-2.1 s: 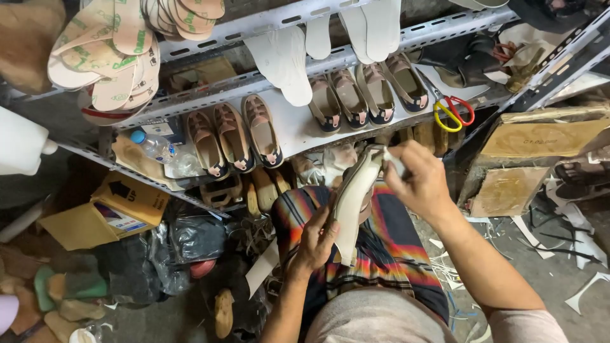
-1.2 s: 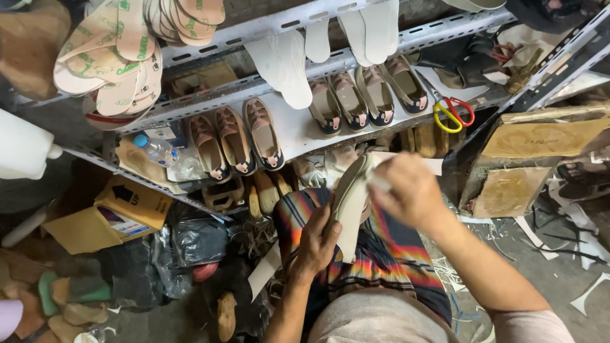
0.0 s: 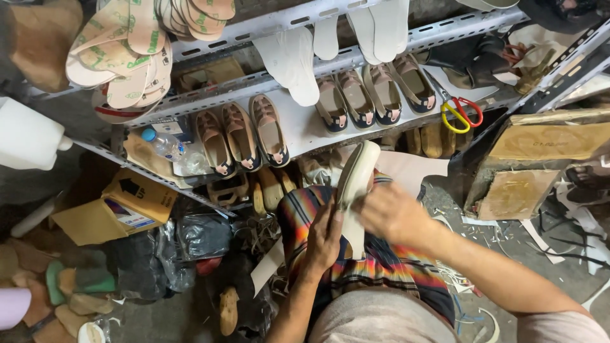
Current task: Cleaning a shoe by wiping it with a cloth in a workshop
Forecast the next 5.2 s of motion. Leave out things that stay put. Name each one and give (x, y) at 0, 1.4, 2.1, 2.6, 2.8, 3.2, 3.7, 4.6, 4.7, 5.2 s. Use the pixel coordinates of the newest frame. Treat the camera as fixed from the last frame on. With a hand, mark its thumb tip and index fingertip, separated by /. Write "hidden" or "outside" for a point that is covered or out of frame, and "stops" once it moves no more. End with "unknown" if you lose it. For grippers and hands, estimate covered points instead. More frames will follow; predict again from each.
cream, pink and navy shoe: (356, 193) (356, 213) (351, 208) (346, 197) (343, 196) (345, 196) (342, 192) (341, 188) (344, 191) (338, 186)
small whitish wiping cloth: hidden (367, 173) (365, 157) (352, 153) (351, 152) (356, 136) (360, 129) (370, 122) (351, 126) (349, 141)
left hand: (340, 213)/(339, 188) (336, 211)/(354, 206) (329, 205)/(349, 200) (323, 197)/(340, 193) (323, 192)/(343, 189) (320, 190)/(341, 192) (325, 179)/(344, 198) (317, 181)/(340, 191) (322, 185)/(342, 197) (315, 181)/(338, 192)
right hand: (354, 216)/(361, 216) (369, 178)/(369, 167) (364, 160)/(365, 152) (350, 159)/(351, 152) (352, 160)/(352, 153) (363, 141)/(361, 135) (366, 138)/(363, 130) (377, 129)/(372, 123) (361, 133)/(353, 129) (354, 148)/(349, 141)

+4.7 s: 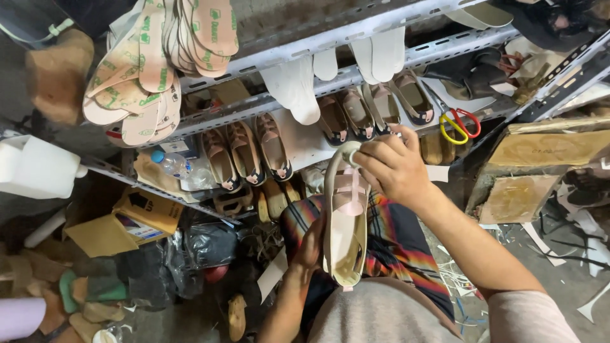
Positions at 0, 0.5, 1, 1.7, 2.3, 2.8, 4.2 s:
cream, pink and navy shoe: (346, 214) (340, 209) (337, 210) (342, 209) (341, 210) (338, 209) (337, 205)
small whitish wiping cloth: (352, 156) (350, 169) (361, 169) (347, 171) (357, 157) (351, 164) (364, 182)
left hand: (325, 208)/(345, 220) (318, 204)/(340, 214) (317, 199)/(339, 212) (320, 200)/(345, 198) (319, 205)/(341, 204) (311, 209)/(332, 213) (315, 204)/(335, 212)
right hand: (362, 163)/(354, 158) (355, 176)/(350, 169) (369, 171)/(363, 167) (352, 174)/(345, 170) (363, 161)/(357, 153) (356, 171)/(350, 164) (361, 189)/(359, 181)

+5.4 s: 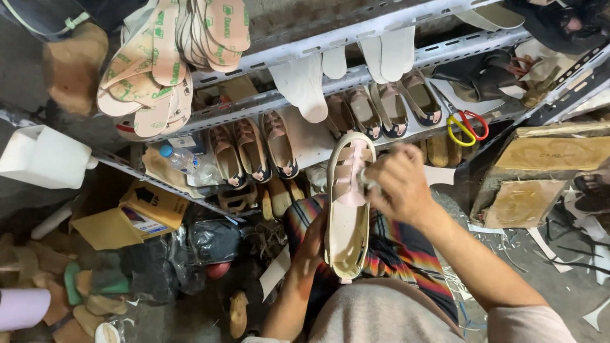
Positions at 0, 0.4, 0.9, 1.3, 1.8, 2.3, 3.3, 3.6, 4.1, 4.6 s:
cream, pink and navy shoe: (348, 205) (349, 204) (354, 194) (349, 194) (344, 187) (346, 185) (349, 190) (345, 192) (339, 194) (331, 193)
small whitish wiping cloth: (367, 179) (372, 166) (354, 172) (368, 164) (369, 168) (345, 193) (354, 183) (357, 177) (358, 193) (354, 190)
left hand: (322, 203)/(339, 211) (322, 206)/(341, 212) (340, 194)/(355, 187) (332, 193)/(351, 185) (323, 188)/(342, 181) (337, 187)/(350, 183) (334, 191)/(355, 194) (325, 193)/(344, 190) (322, 191)/(339, 190) (294, 213)/(309, 212)
right hand: (370, 184)/(366, 177) (373, 174)/(370, 167) (361, 180)/(357, 173) (375, 170)/(383, 171) (375, 175)/(372, 167) (352, 199)/(344, 191) (361, 192)/(358, 188) (365, 184)/(358, 178) (363, 200)/(357, 193) (352, 199)/(357, 199)

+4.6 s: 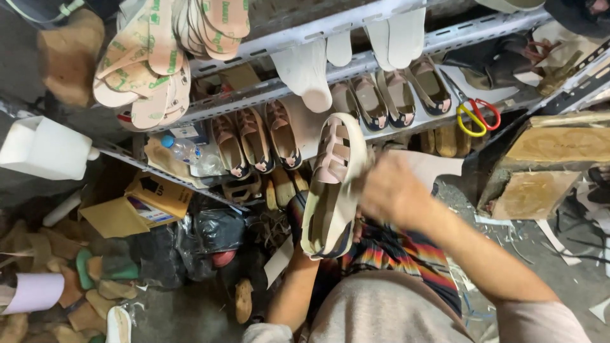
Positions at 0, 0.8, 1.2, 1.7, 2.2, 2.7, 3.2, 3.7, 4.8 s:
cream, pink and navy shoe: (335, 187) (336, 192) (332, 188) (340, 169) (346, 163) (346, 169) (344, 162) (348, 160) (351, 159)
small whitish wiping cloth: (358, 187) (354, 205) (347, 207) (349, 208) (376, 177) (371, 156) (355, 208) (372, 187) (373, 192)
left hand: (297, 207)/(312, 206) (299, 208)/(313, 207) (299, 210)/(313, 210) (299, 211)/(311, 211) (297, 208)/(310, 208) (301, 200)/(313, 201) (298, 195)/(309, 197) (325, 170)/(339, 173) (332, 161)/(357, 159)
right hand: (356, 195)/(361, 195) (359, 215)/(361, 211) (356, 211)/(349, 209) (355, 213)/(350, 209) (378, 182)/(379, 175) (379, 163)/(376, 157) (361, 217)/(351, 210) (377, 196)/(374, 187) (370, 196)/(370, 189)

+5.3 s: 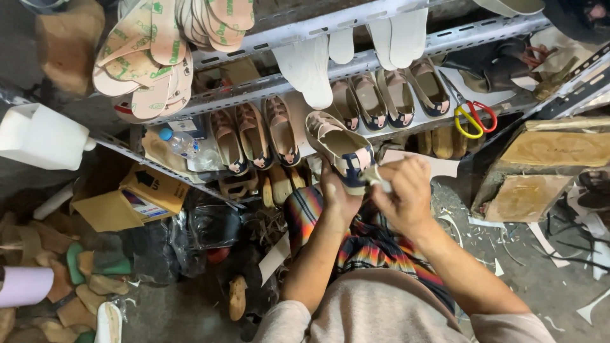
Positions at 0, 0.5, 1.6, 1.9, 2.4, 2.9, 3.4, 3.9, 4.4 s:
cream, pink and navy shoe: (341, 151) (329, 150) (314, 164) (318, 164) (320, 164) (330, 154) (325, 150) (328, 151) (332, 151)
small whitish wiping cloth: (375, 177) (399, 157) (396, 147) (386, 148) (369, 161) (395, 151) (380, 159) (373, 165) (368, 160)
left hand: (321, 155)/(348, 144) (324, 150)/(334, 139) (340, 163)/(325, 146) (345, 161)/(328, 146) (352, 162)/(335, 146) (325, 153)/(341, 147) (314, 153)/(326, 143) (320, 149)/(334, 139) (313, 151)/(332, 140)
right hand: (374, 183)/(374, 175) (397, 162)/(397, 159) (396, 151)/(399, 146) (387, 153)/(391, 146) (368, 168)/(370, 161) (395, 155)/(396, 148) (384, 168)/(380, 160) (375, 174)/(371, 163) (378, 171)/(375, 162)

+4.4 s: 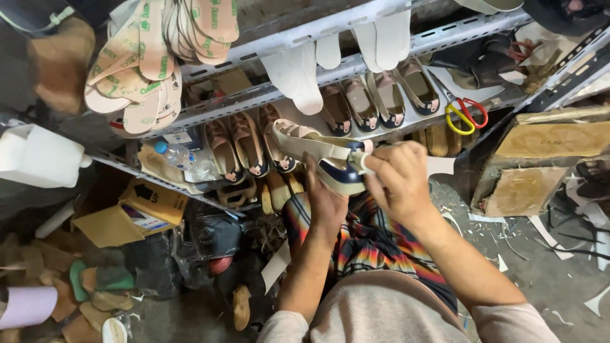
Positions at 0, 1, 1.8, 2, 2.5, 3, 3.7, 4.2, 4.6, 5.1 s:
cream, pink and navy shoe: (324, 154) (333, 151) (331, 153) (330, 153) (332, 152) (335, 152) stops
small whitish wiping cloth: (359, 162) (350, 175) (349, 186) (356, 175) (350, 188) (358, 185) (351, 191) (360, 170) (370, 167) (374, 160)
left hand: (305, 156)/(324, 144) (315, 153)/(339, 151) (311, 154)/(338, 153) (308, 157)/(339, 153) (300, 172)/(341, 161) (301, 186)/(349, 157) (315, 160)/(341, 155) (323, 156)/(342, 164) (324, 157)/(344, 156) (317, 158)/(341, 149)
right hand: (369, 172)/(366, 164) (353, 179)/(350, 174) (353, 188)/(349, 186) (359, 180)/(355, 174) (354, 192)/(348, 187) (352, 190)/(352, 182) (349, 199)/(350, 190) (352, 172)/(354, 169) (360, 170)/(366, 168) (369, 163)/(375, 159)

